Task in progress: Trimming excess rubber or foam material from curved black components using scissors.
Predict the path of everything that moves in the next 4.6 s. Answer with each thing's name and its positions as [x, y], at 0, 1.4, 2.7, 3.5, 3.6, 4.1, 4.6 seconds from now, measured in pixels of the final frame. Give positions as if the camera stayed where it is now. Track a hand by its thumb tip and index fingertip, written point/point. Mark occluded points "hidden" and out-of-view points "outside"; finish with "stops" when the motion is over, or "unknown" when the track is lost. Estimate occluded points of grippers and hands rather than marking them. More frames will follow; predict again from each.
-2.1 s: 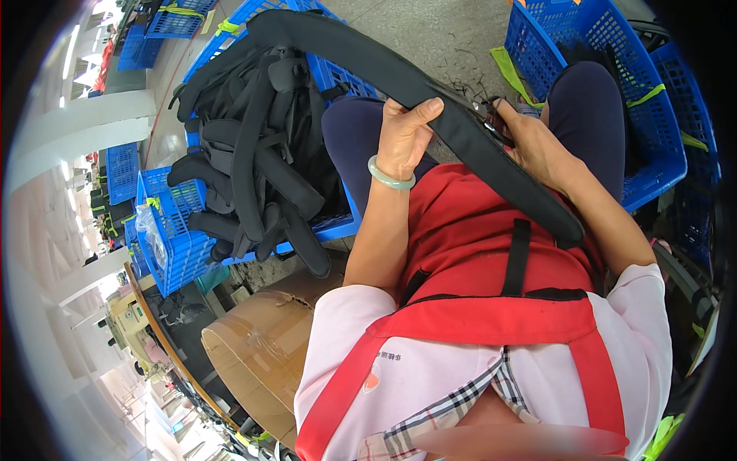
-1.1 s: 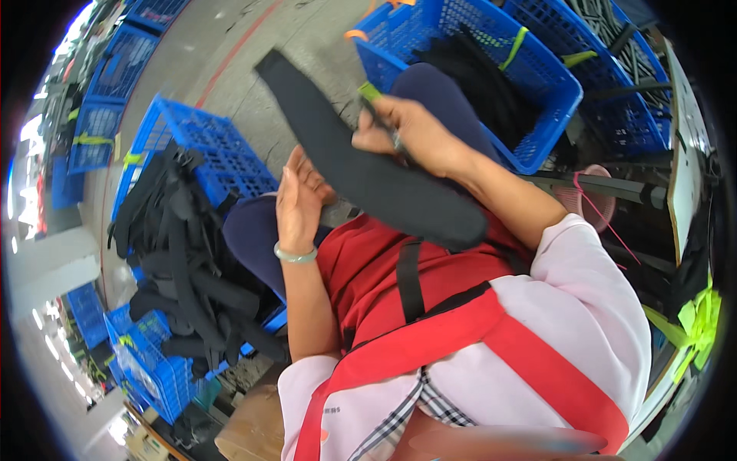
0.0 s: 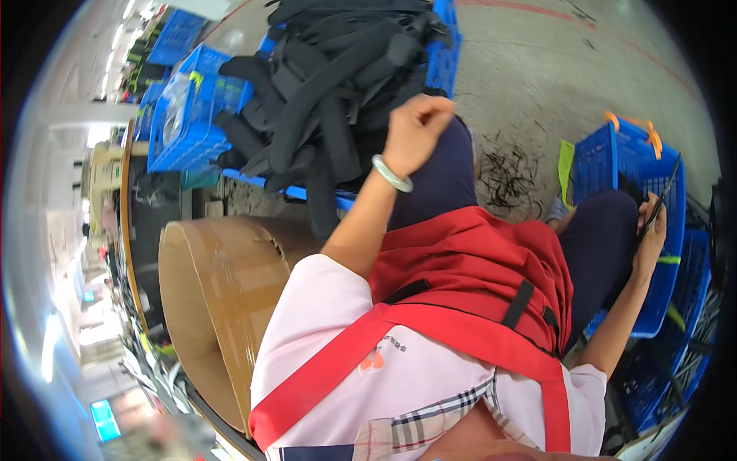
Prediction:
black-handled scissors: [658, 205] [552, 195] [534, 184] [530, 181] [531, 183] [529, 174] [527, 173]
curved black padded strap: [316, 89] [472, 155] [471, 116] [471, 116] [471, 117] [472, 109] [472, 115]
left hand: [446, 116]/[449, 106] [412, 131]/[404, 84] [494, 132]/[492, 114] [498, 136]/[492, 124] [500, 138]/[496, 125] [491, 122]/[487, 110] [495, 134]/[492, 123]
right hand: [650, 205]/[648, 193] [526, 235]/[541, 225] [521, 216]/[543, 185] [515, 204]/[535, 188] [515, 203]/[534, 190] [515, 196]/[535, 181] [509, 195]/[532, 177]

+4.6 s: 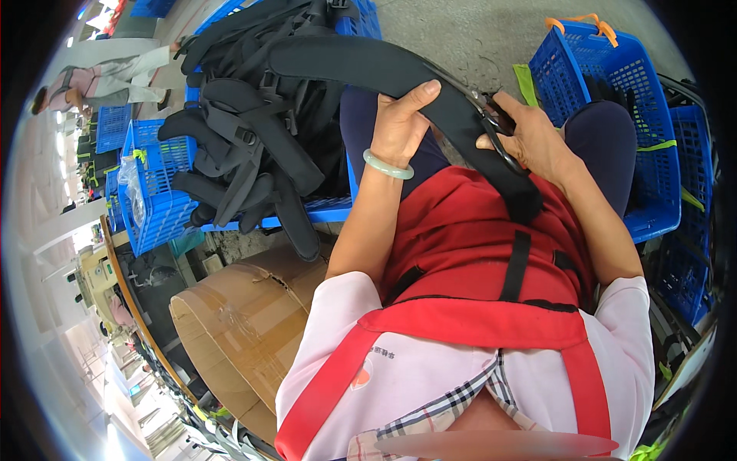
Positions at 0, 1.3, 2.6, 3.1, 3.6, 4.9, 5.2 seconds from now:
black-handled scissors: [487, 113] [569, 83] [586, 113] [578, 112] [523, 118] [527, 145] [523, 141]
curved black padded strap: [412, 76] [520, 122] [413, 61] [410, 61] [421, 46] [414, 54] [420, 57]
left hand: [434, 86]/[427, 76] [516, 124]/[508, 120] [435, 67]/[424, 48] [430, 67]/[416, 48] [479, 93]/[470, 75] [461, 101]/[458, 78] [466, 106]/[463, 83]
right hand: [476, 144]/[495, 115] [534, 91]/[537, 85] [548, 120]/[554, 113] [544, 121]/[549, 115] [490, 128]/[497, 116] [518, 180]/[533, 154] [519, 162]/[531, 144]

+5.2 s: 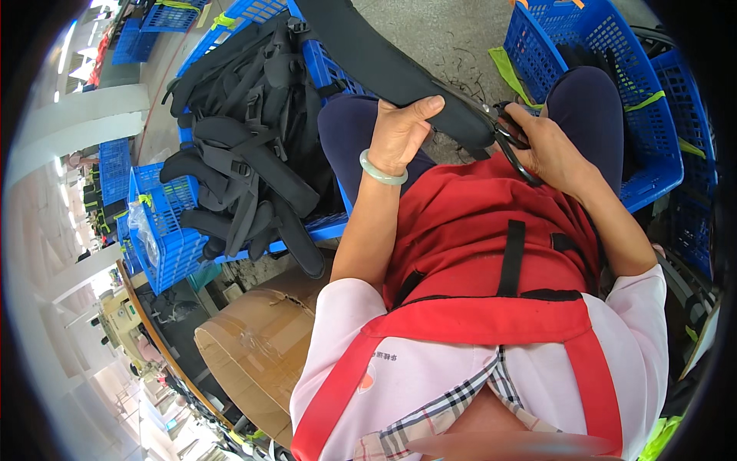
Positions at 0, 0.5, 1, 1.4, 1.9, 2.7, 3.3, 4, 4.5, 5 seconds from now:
black-handled scissors: [499, 127] [487, 119] [483, 112] [479, 110] [476, 112] [510, 89] [619, 85] [605, 53] [599, 47] [501, 64]
curved black padded strap: [378, 67] [373, 60] [370, 58] [360, 57] [363, 60] [386, 51] [630, 84] hidden hidden hidden
curved black padded strap: [282, 179] [282, 179] [282, 179] [282, 179] [282, 179] [282, 179] [282, 179] [282, 179] [285, 142] [303, 86]
left hand: [433, 104]/[425, 83] [422, 92]/[413, 73] [422, 91]/[413, 77] [421, 95]/[412, 80] [425, 97]/[417, 80] [444, 95]/[438, 80] [467, 108]/[476, 96] [303, 121]/[286, 112] [308, 144]/[305, 147] [339, 113]/[335, 90]
right hand: [498, 149]/[508, 127] [494, 135]/[499, 121] [487, 146]/[495, 110] [488, 155]/[494, 106] [494, 140]/[493, 104] [488, 109]/[500, 109] [606, 71]/[601, 76] [592, 58]/[592, 55] [589, 54]/[594, 53] [491, 88]/[490, 84]

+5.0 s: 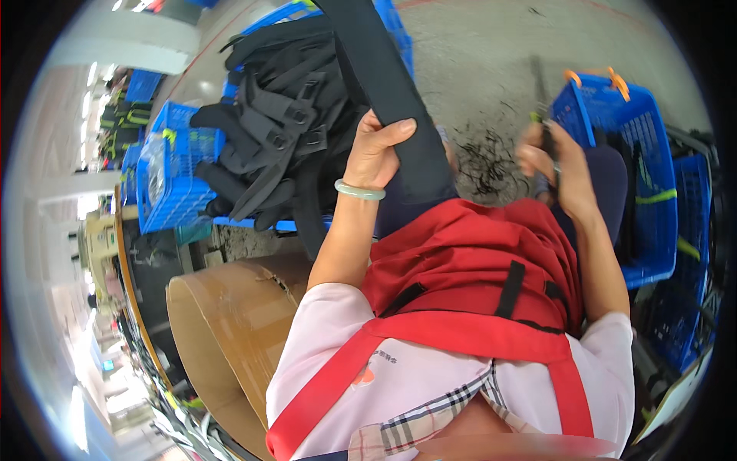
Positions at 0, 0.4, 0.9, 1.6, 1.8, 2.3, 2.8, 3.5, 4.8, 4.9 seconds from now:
black-handled scissors: [545, 129] [528, 124] [526, 181] [548, 131] [571, 123] [551, 152] [557, 165] [577, 174] [594, 188] [595, 188]
curved black padded strap: [386, 86] [458, 70] [416, 59] [516, 88] [528, 137] [504, 156] [504, 162] [509, 184] [513, 216] [514, 217]
left hand: [404, 122]/[405, 101] [485, 134]/[482, 120] [450, 83]/[448, 75] [507, 153]/[502, 146] [514, 190]/[506, 183] [515, 120]/[518, 111] [517, 125]/[519, 121] [534, 155]/[536, 147] [550, 207]/[563, 196] [551, 209]/[564, 198]
right hand: [530, 146]/[529, 143] [505, 144]/[509, 145] [509, 185]/[519, 177] [524, 149]/[539, 136] [542, 130]/[554, 129] [541, 180]/[555, 155] [548, 197]/[569, 172] [571, 209]/[590, 188] [601, 229]/[615, 196] [603, 230]/[616, 195]

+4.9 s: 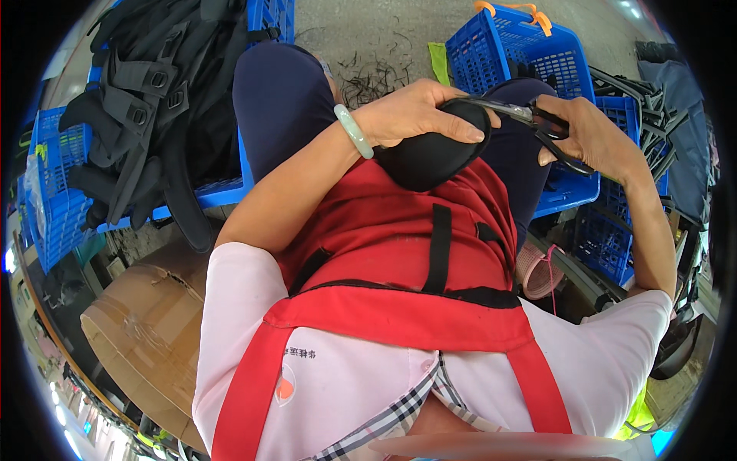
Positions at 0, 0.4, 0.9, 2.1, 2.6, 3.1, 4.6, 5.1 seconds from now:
black-handled scissors: [530, 118] [523, 106] [477, 96] [409, 86] [411, 91] [428, 91] [434, 105] [434, 107]
curved black padded strap: [431, 152] [431, 158] [426, 132] [265, 6] [265, 9] [279, 6] [301, 10] [304, 14]
left hand: [481, 140]/[493, 127] [482, 150]/[494, 135] [461, 114]/[470, 81] [351, 41]/[339, 21] [350, 38]/[340, 21] [367, 55]/[357, 36] [364, 69]/[364, 50] [364, 72]/[364, 53]
right hand: [542, 163]/[555, 126] [540, 135]/[551, 91] [472, 116]/[477, 102] [399, 139]/[417, 101] [398, 134]/[416, 116] [415, 134]/[436, 111] [423, 157]/[444, 114] [421, 145]/[442, 126]

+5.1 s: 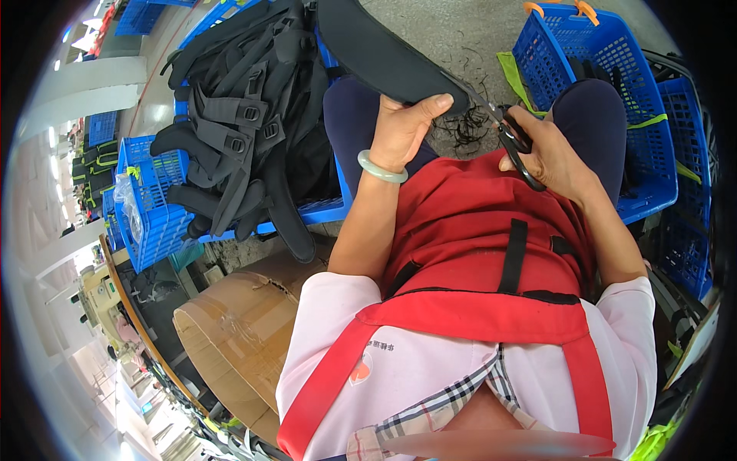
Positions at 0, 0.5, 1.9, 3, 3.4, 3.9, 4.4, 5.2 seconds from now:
black-handled scissors: [503, 124] [499, 124] [496, 126] [504, 138] [503, 139] [501, 137] [504, 134] [482, 107]
curved black padded strap: [371, 54] [384, 56] [383, 56] [386, 60] [383, 57] [386, 59] [385, 57] [402, 38]
left hand: [436, 100]/[431, 84] [433, 94]/[428, 82] [440, 100]/[435, 86] [433, 94]/[430, 81] [433, 94]/[432, 83] [431, 94]/[430, 80] [441, 102]/[440, 91] [469, 109]/[468, 95]
right hand: [496, 163]/[514, 142] [494, 170]/[510, 134] [491, 174]/[510, 136] [497, 187]/[506, 151] [495, 177]/[514, 155] [493, 181]/[512, 155] [495, 173]/[512, 147] [476, 133]/[490, 125]

